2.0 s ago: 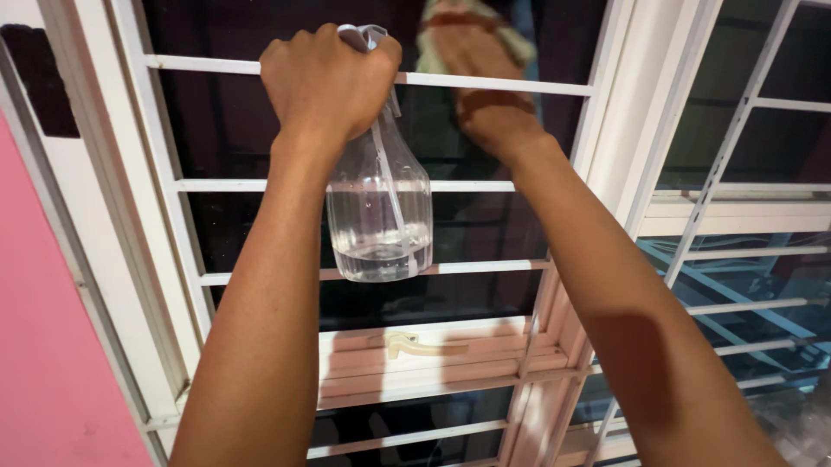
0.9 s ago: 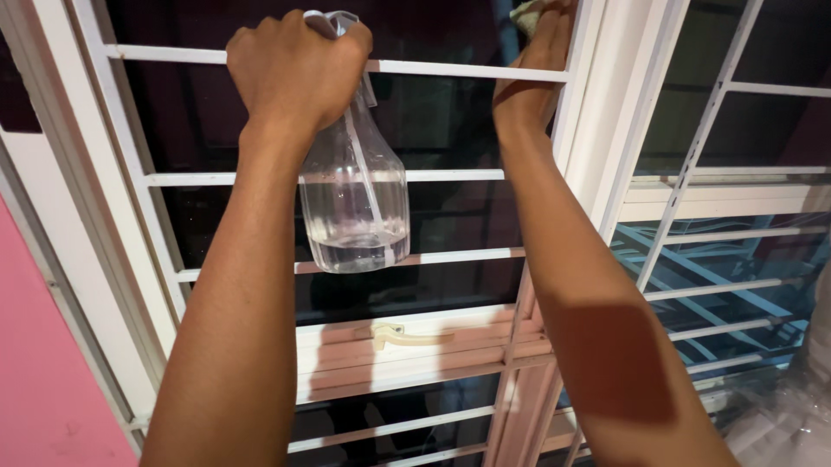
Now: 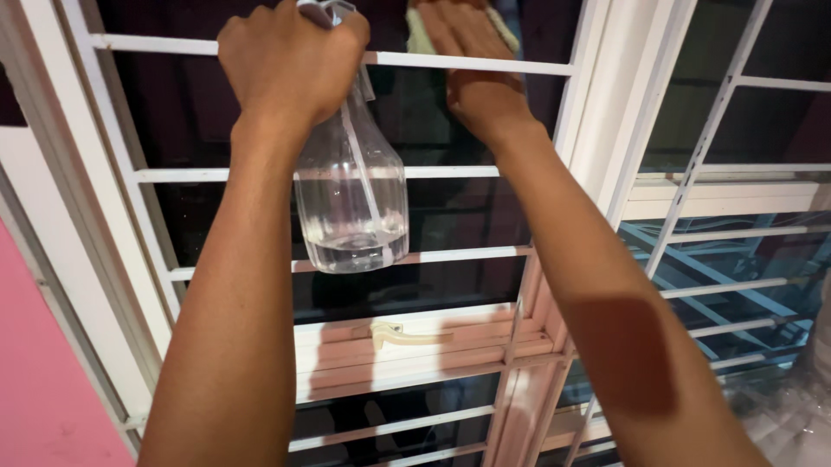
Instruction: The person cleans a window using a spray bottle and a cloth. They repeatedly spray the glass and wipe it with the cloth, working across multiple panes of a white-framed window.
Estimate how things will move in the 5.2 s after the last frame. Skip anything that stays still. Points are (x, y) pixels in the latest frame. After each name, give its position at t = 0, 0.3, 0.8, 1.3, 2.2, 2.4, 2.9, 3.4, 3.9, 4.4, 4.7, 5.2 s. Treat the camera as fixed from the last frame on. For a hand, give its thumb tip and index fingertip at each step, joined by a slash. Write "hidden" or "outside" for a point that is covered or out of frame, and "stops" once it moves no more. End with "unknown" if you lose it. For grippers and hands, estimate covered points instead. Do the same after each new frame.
light green cloth: (457, 26) outside (449, 74) (560, 128) (438, 65) (421, 100) (480, 31) (414, 81) (411, 63) (437, 125) (442, 98) (498, 96)
left hand: (349, 23)/(326, 51) (345, 26)/(330, 78) (343, 24)/(328, 50) (342, 33)/(328, 65) (345, 30)/(327, 62) (344, 6)/(335, 47) (346, 25)/(324, 73) (341, 21)/(322, 75) (343, 18)/(319, 62) (338, 20)/(322, 70) stops
right hand: (463, 55)/(442, 7) (517, 10)/outside (467, 113)/(442, 84) (580, 103)/(581, 96) (428, 109)/(411, 67) (435, 145)/(391, 136) (474, 45)/(447, 2) (453, 125)/(397, 112) (464, 73)/(425, 39) (442, 115)/(417, 112) (454, 108)/(447, 80) (511, 73)/(545, 56)

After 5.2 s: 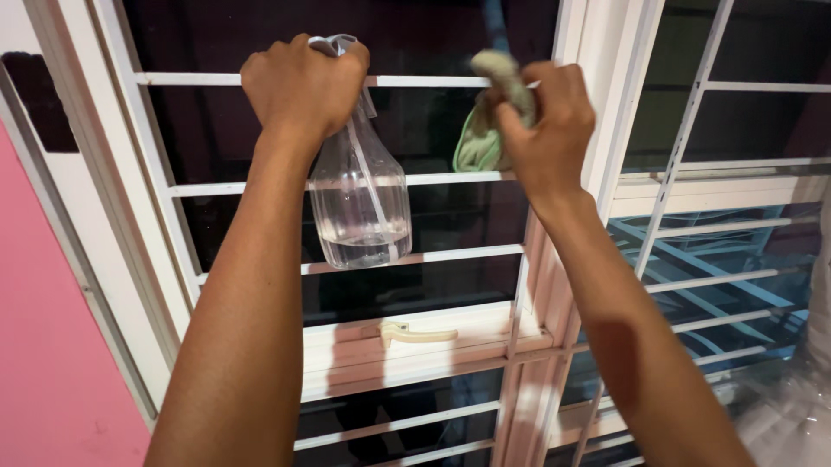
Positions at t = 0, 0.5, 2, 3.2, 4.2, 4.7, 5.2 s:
light green cloth: (491, 117) (547, 107) (448, 92) (433, 121) (464, 130) (465, 158) (602, 148)
left hand: (349, 55)/(332, 99) (351, 58)/(337, 100) (344, 55)/(328, 90) (344, 62)/(328, 106) (341, 50)/(331, 89) (347, 55)/(330, 90) (347, 43)/(334, 78)
right hand: (502, 96)/(530, 81) (560, 96)/(581, 78) (440, 112)/(424, 67) (418, 161)/(377, 136) (436, 69)/(484, 61) (465, 86)/(482, 101) (689, 121)/(644, 94)

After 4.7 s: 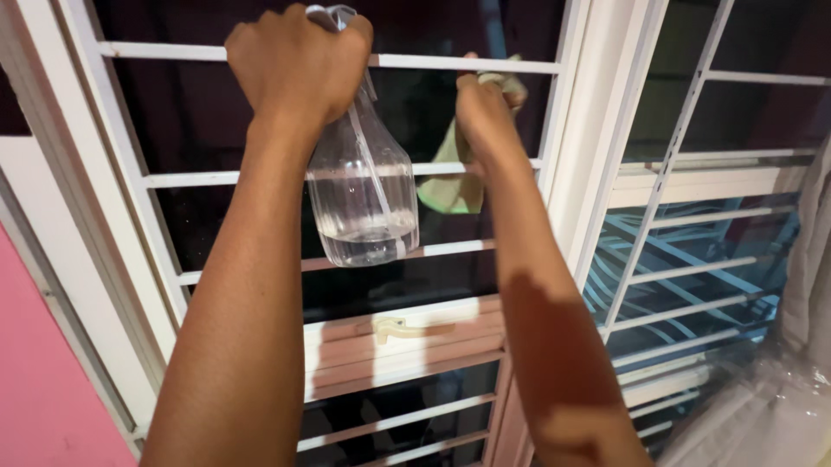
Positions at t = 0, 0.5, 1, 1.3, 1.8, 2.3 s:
clear plastic spray bottle: (360, 161) (356, 157) (356, 154) (355, 151) (339, 162) (331, 213)
light green cloth: (470, 145) (623, 136) (494, 201) (480, 189) (485, 119) (492, 70)
left hand: (349, 29)/(329, 69) (349, 15)/(334, 55) (345, 3)/(336, 46) (352, 5)/(338, 50) (333, 7)/(329, 45) (333, 85)/(324, 128)
right hand: (473, 67)/(488, 84) (723, 106)/(669, 78) (478, 189)/(467, 203) (455, 160)/(463, 175) (434, 130)/(443, 109) (467, 95)/(477, 67)

